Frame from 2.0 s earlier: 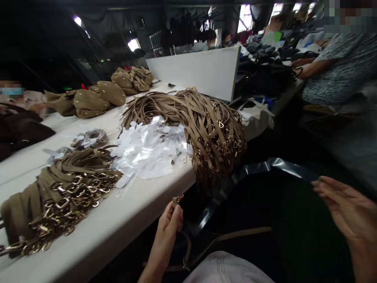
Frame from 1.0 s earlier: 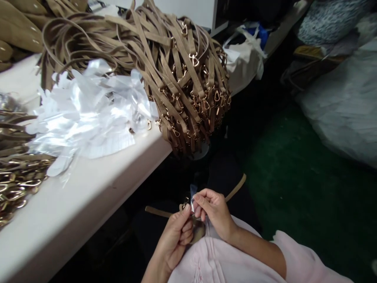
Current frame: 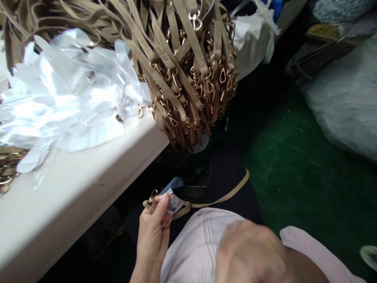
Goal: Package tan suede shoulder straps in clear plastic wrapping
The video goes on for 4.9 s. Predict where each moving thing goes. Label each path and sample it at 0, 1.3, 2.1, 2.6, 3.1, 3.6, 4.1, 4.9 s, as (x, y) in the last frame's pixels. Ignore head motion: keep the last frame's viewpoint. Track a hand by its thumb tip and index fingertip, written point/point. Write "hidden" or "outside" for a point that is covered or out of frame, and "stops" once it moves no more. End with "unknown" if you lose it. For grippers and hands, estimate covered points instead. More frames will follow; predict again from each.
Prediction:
tan suede strap with gold clasps: (200, 205) (194, 209) (189, 200) (185, 200) (186, 197) (190, 196) (185, 195) (188, 188)
long clear plastic sleeve: (174, 197) (193, 185) (190, 188) (190, 185) (193, 187) (197, 184) (187, 180) (192, 174)
left hand: (169, 196)/(168, 199) (192, 217)/(197, 212) (189, 206)/(192, 203) (184, 204)/(176, 186) (185, 200)/(183, 192) (189, 198)/(185, 196) (185, 197)/(187, 196) (187, 197)/(184, 187)
right hand: (215, 270)/(218, 267) (194, 189)/(191, 195) (188, 196)/(187, 202) (185, 201)/(185, 205) (187, 201)/(188, 206) (187, 202)/(190, 214) (192, 200)/(187, 191) (189, 199)/(187, 204)

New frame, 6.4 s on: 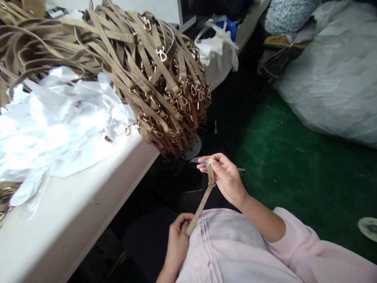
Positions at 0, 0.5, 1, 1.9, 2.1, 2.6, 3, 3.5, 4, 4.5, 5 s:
tan suede strap with gold clasps: (203, 201) (202, 196) (187, 187) (180, 194) (179, 194) (193, 197) (183, 192) (185, 192) (181, 195) (185, 194) (188, 200)
long clear plastic sleeve: (201, 162) (188, 169) (185, 173) (182, 174) (179, 186) (186, 180) (187, 175) (184, 176) (185, 179) (182, 176) (188, 181)
left hand: (188, 217)/(193, 215) (186, 197)/(206, 194) (178, 198)/(192, 203) (180, 202)/(185, 211) (179, 198)/(184, 211) (193, 207)/(194, 198) (185, 201)/(193, 207) (185, 204)/(190, 203) (183, 204)/(187, 197) (183, 206)/(183, 192) (183, 210)/(187, 198)
right hand: (211, 159)/(208, 163) (198, 164)/(197, 167) (186, 171)/(187, 173) (188, 187)/(181, 190) (184, 203)/(181, 211) (193, 185)/(193, 191) (191, 177)/(191, 183) (193, 187)/(190, 193) (193, 188)/(190, 191) (192, 187)/(186, 185) (192, 195)/(191, 201)

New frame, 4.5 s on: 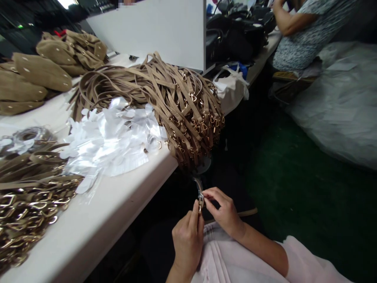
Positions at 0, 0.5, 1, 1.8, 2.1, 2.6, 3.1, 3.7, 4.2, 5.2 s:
tan suede strap with gold clasps: (201, 204) (202, 211) (192, 199) (196, 202) (197, 203) (194, 203) (198, 202) (201, 211) (203, 216) (205, 214)
long clear plastic sleeve: (199, 187) (203, 193) (200, 191) (198, 191) (199, 192) (203, 192) (202, 193) (201, 199) (204, 204) (203, 201)
left hand: (198, 215)/(199, 202) (198, 219)/(201, 209) (192, 204)/(194, 206) (198, 209)/(197, 202) (200, 210)/(200, 208) (195, 208)/(194, 221) (197, 207)/(198, 199) (198, 216)/(200, 209) (198, 221)/(203, 220) (206, 221)/(207, 227)
right hand: (207, 199)/(202, 195) (206, 206)/(204, 212) (204, 205)/(203, 203) (202, 202)/(199, 202) (204, 202)/(202, 207) (204, 206)/(201, 212) (203, 206)/(204, 212) (204, 210)/(202, 210) (207, 218)/(206, 217) (207, 216)/(207, 219)

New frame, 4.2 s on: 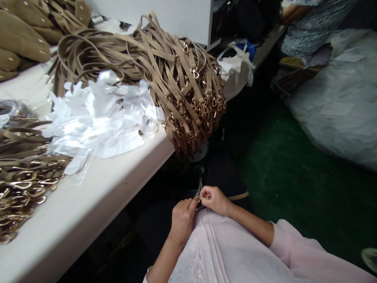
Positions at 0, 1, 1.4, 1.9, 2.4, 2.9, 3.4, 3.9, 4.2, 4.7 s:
tan suede strap with gold clasps: (198, 199) (200, 197) (200, 197) (196, 193) (193, 195) (194, 195) (199, 189) (202, 185) (198, 182) (205, 171)
long clear plastic sleeve: (199, 188) (199, 185) (200, 189) (200, 183) (192, 189) (194, 187) (204, 179) (203, 174) (199, 173) (213, 148)
left hand: (193, 203)/(197, 202) (201, 203)/(201, 208) (200, 205)/(201, 209) (195, 196)/(194, 203) (191, 192)/(193, 201) (194, 194)/(195, 204) (194, 194)/(198, 200) (202, 190)/(207, 194) (198, 178)/(199, 185) (204, 187)/(207, 193)
right hand: (202, 200)/(201, 200) (202, 198)/(202, 201) (204, 200)/(204, 202) (200, 201)/(200, 203) (195, 195)/(194, 193) (196, 195)/(197, 197) (205, 180)/(206, 183) (205, 176)/(207, 178) (199, 181)/(202, 181) (216, 153)/(217, 154)

